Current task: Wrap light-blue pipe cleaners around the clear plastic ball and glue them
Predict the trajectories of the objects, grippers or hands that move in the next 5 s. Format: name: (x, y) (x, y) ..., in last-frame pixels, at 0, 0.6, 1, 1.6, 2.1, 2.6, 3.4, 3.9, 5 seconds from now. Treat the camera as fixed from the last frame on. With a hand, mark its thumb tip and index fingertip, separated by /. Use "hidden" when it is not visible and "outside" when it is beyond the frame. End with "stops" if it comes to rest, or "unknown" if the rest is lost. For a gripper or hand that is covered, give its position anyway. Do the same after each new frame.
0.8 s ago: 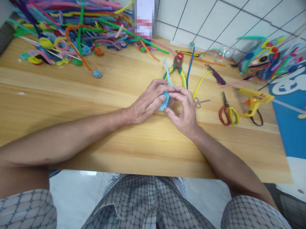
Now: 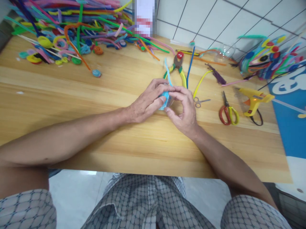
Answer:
left hand: (165, 101)/(177, 91) (165, 101)/(177, 91) (166, 103)/(176, 91) (166, 101)/(177, 91) (164, 99)/(177, 92) (166, 100)/(177, 92) (165, 100)/(177, 92) (166, 100)/(177, 92) (168, 101)/(171, 85)

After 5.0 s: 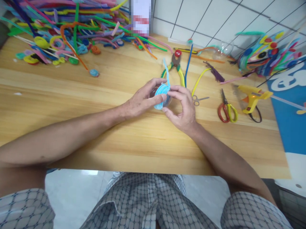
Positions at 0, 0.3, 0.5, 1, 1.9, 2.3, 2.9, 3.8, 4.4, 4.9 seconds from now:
left hand: (166, 99)/(169, 84) (166, 102)/(168, 86) (167, 104)/(168, 85) (165, 101)/(169, 88) stops
right hand: (162, 109)/(166, 93) (169, 107)/(172, 89) (171, 104)/(173, 86) (172, 95)/(171, 86) (171, 92)/(171, 88) (167, 96)/(172, 94) stops

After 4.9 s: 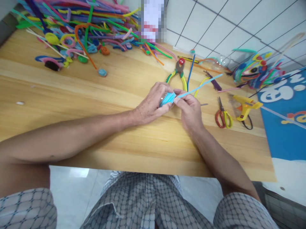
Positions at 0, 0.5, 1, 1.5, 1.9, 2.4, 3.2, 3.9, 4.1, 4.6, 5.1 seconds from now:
left hand: (172, 105)/(174, 95) (171, 104)/(175, 95) (170, 105)/(176, 95) (171, 107)/(175, 96) (169, 105)/(175, 95) (172, 110)/(175, 96) (170, 109)/(177, 98) (171, 109)/(175, 97) (168, 105)/(170, 92) (168, 100)/(166, 91) (165, 102)/(169, 92)
right hand: (173, 99)/(175, 100) (173, 98)/(174, 96) (173, 99)/(176, 98) (173, 98)/(178, 97) (176, 95)/(179, 96) (174, 98)/(176, 98) (173, 100)/(176, 101) (174, 98)/(175, 98) (174, 96)/(174, 95) (186, 85)/(176, 96) (238, 116)/(264, 115)

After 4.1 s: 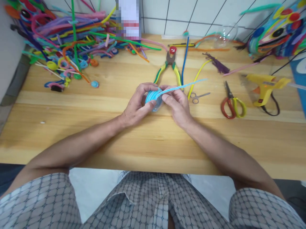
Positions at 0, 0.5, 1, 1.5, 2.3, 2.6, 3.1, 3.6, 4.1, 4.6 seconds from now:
yellow hot glue gun: (267, 86) (267, 86) (269, 85) (278, 73) (196, 91) (193, 90) (192, 91) stops
left hand: (156, 105)/(157, 91) (154, 99)/(154, 90) (155, 101)/(158, 90) (155, 96)/(157, 87) stops
right hand: (160, 94)/(162, 92) (170, 80)/(167, 93) (257, 100)/(296, 94) (255, 86)/(260, 84) (184, 97)/(186, 91) (186, 98)/(189, 90) (185, 98)/(185, 92) (185, 98)/(185, 96) (185, 99)/(186, 92) (186, 99)/(188, 93)

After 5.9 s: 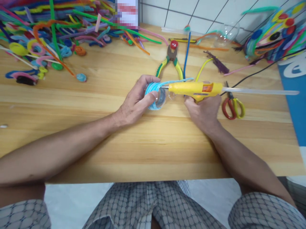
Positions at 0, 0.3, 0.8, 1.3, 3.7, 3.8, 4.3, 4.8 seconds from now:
yellow hot glue gun: (196, 90) (195, 91) (196, 90) (195, 91) (264, 82) (257, 83) stops
left hand: (159, 93)/(159, 83) (158, 93)/(159, 84) (159, 93)/(159, 83) (159, 93)/(159, 84) (159, 97)/(161, 85) (159, 98)/(162, 86) (161, 97)/(164, 87) (161, 98)/(164, 87)
right hand: (188, 98)/(191, 91) (188, 99)/(191, 92) (188, 98)/(189, 91) (188, 100)/(191, 93) (248, 101)/(255, 102) (245, 99)/(248, 98) (170, 95)/(159, 90) (169, 97)/(160, 92)

